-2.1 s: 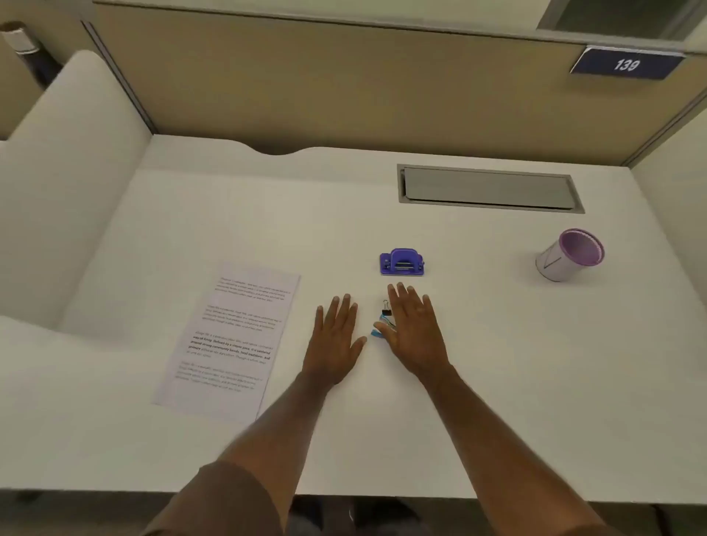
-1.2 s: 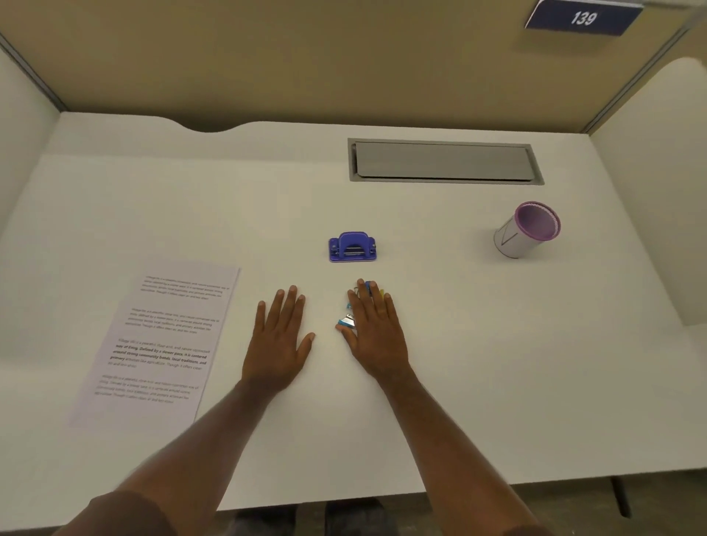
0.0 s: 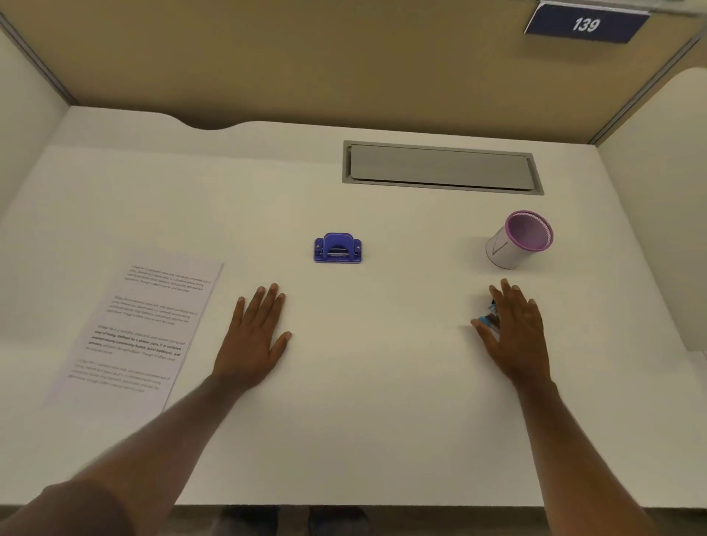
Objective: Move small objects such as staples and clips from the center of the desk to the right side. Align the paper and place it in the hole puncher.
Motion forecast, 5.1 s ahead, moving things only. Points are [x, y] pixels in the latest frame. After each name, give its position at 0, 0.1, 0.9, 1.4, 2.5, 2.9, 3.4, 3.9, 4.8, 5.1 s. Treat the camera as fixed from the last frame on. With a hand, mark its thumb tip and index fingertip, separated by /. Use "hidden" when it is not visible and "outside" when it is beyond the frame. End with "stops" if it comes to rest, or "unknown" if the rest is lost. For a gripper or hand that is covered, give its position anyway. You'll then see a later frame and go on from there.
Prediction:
printed paper sheets: [140, 335] [140, 335] [140, 335] [146, 335] [160, 335] stops
left hand: [285, 332]/[279, 296] [285, 331]/[279, 296] [169, 354]/[174, 321] [128, 346]/[114, 308] [137, 358]/[124, 322] stops
right hand: [478, 320]/[496, 290] [472, 311]/[488, 282] [226, 293]/[228, 257] [175, 272]/[187, 246] [169, 232]/[186, 253] [168, 243]/[182, 253] [163, 275]/[179, 273] [165, 275]/[171, 260] [164, 269]/[176, 256] [173, 269]/[181, 265]

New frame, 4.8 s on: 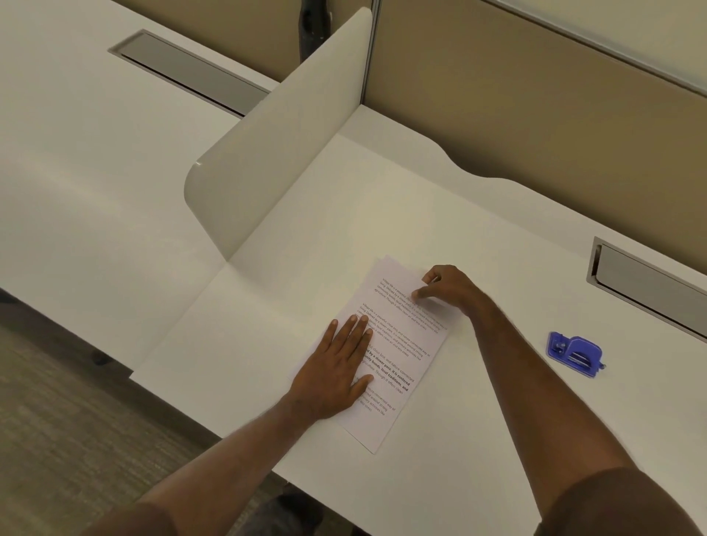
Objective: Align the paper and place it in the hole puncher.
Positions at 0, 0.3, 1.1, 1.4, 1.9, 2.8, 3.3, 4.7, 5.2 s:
printed paper sheets: [378, 349] [380, 349] [393, 363] [407, 368] [473, 382] [560, 431] [560, 422] [551, 401] [564, 404]
left hand: [370, 371]/[366, 328] [370, 372]/[365, 329] [366, 360]/[359, 313] [317, 311]/[310, 282] [395, 326]/[397, 341] [482, 380]/[475, 394] [485, 378]/[477, 389] [485, 352]/[480, 365] [495, 357]/[491, 376]
right hand: [413, 297]/[424, 289] [423, 303]/[426, 300] [444, 328]/[448, 330] [471, 354]/[471, 355] [539, 406]/[535, 405] [623, 473]/[623, 474] [617, 457]/[615, 459] [611, 441]/[609, 443] [624, 443]/[627, 447]

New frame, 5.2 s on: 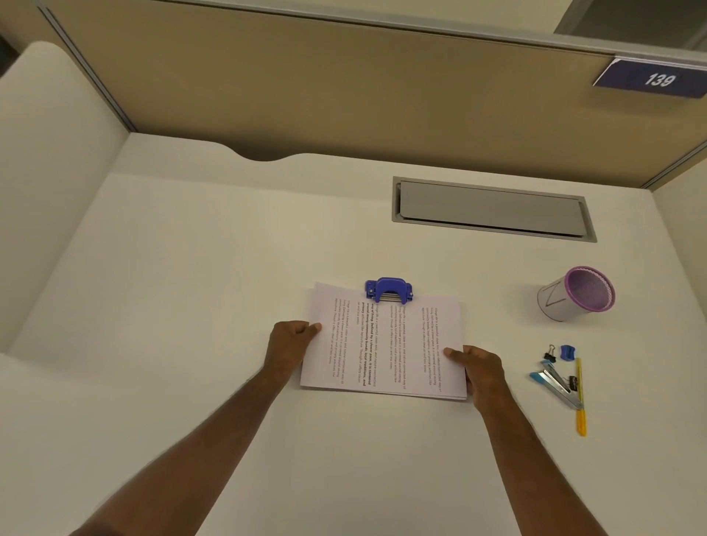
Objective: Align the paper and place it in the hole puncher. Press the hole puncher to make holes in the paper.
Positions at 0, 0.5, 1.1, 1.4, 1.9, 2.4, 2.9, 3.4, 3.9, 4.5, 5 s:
left hand: [317, 328]/[311, 348] [305, 318]/[309, 338] [297, 323]/[303, 314] [304, 317]/[312, 303] [351, 293]/[354, 280] [429, 251]/[410, 220] [429, 258]/[412, 228] [424, 259]/[408, 229] [424, 259]/[407, 227] [428, 256]/[411, 221] [430, 257]/[415, 221]
right hand: [444, 353]/[448, 355] [446, 349]/[449, 354] [451, 345]/[466, 326] [410, 342]/[437, 308] stops

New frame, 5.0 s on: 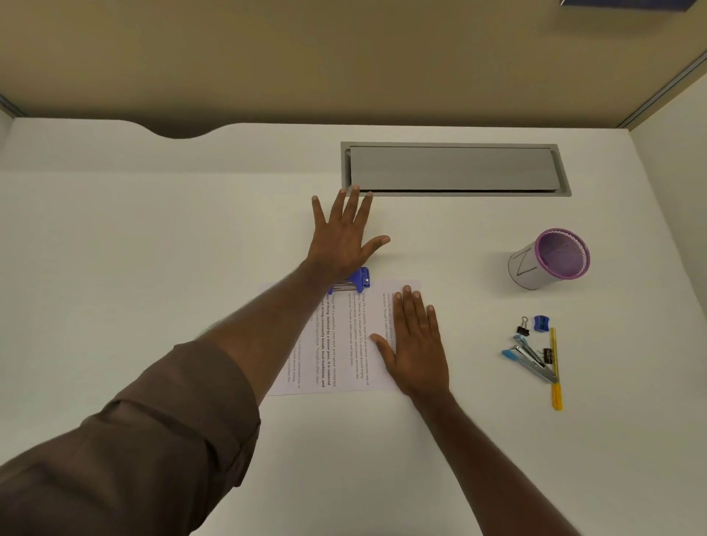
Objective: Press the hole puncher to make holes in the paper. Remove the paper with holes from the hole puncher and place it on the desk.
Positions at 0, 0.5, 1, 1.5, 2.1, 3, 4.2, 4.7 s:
printed paper sheets: [338, 337] [338, 337] [338, 337] [338, 337] [343, 339] [371, 366] [313, 359] [326, 354]
left hand: [385, 235]/[366, 193] [329, 263]/[318, 225] [289, 337]/[270, 295] [306, 372]/[291, 329] [306, 373]/[291, 329] [285, 351]/[287, 326] [272, 346]/[272, 339] [283, 354]/[280, 340]
right hand: [375, 334]/[402, 294] [381, 332]/[401, 295] [401, 322]/[419, 295] [434, 349]/[450, 344] [416, 351]/[420, 357] [432, 400]/[431, 406] [356, 366]/[361, 379] [357, 366]/[356, 362]

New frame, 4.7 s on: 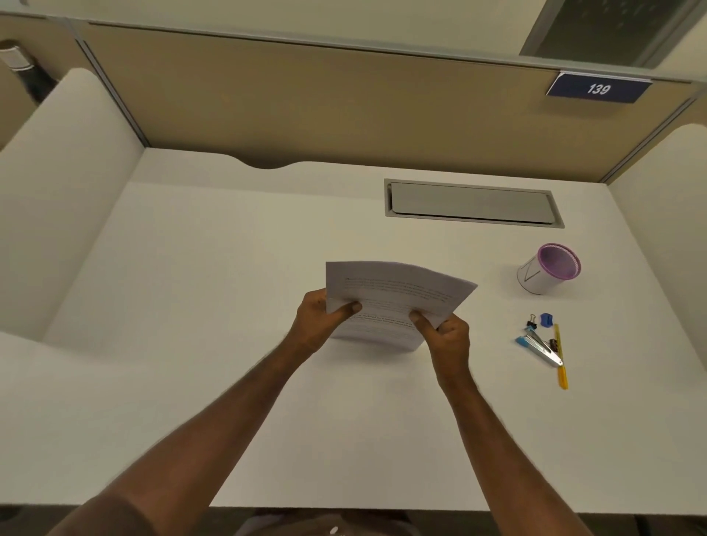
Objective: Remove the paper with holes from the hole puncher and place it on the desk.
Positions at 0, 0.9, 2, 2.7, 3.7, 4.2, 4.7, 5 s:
printed paper sheets: [390, 303] [385, 271] [297, 292] [245, 307] [236, 310] stops
left hand: [358, 302]/[359, 289] [356, 277]/[356, 267] [255, 281]/[245, 294] [207, 293]/[195, 304] [181, 286]/[184, 313] [170, 291]/[176, 310] [194, 295]/[204, 308] [254, 306]/[261, 315]
right hand: [412, 313]/[413, 307] [407, 295]/[409, 291] [316, 305]/[318, 293] [271, 309]/[279, 319] [279, 301]/[276, 318] [282, 303]/[278, 318] [321, 313]/[308, 318] [378, 331]/[363, 334]

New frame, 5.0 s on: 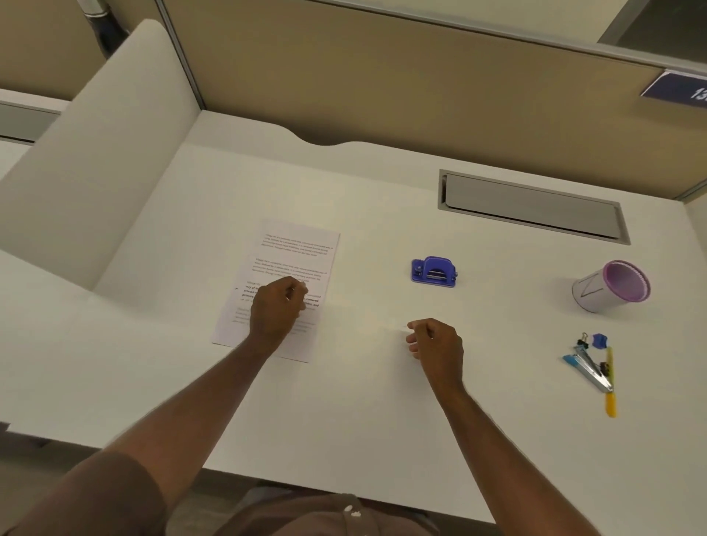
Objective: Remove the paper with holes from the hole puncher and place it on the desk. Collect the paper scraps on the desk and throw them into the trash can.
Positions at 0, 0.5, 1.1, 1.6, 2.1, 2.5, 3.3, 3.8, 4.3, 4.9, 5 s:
left hand: [301, 286]/[306, 296] [359, 313]/[360, 290] [376, 302]/[376, 275] [375, 302]/[376, 275] [368, 298]/[377, 275] [355, 299]/[375, 278] [359, 297]/[374, 273] stops
right hand: [422, 329]/[407, 330] [454, 325]/[440, 325] [420, 329]/[417, 322] [400, 337]/[395, 324] [402, 307]/[398, 291] [389, 358]/[366, 357] [475, 311]/[466, 297] [427, 299]/[411, 287] [414, 316]/[396, 321] [426, 317]/[418, 316] [419, 319]/[411, 318]

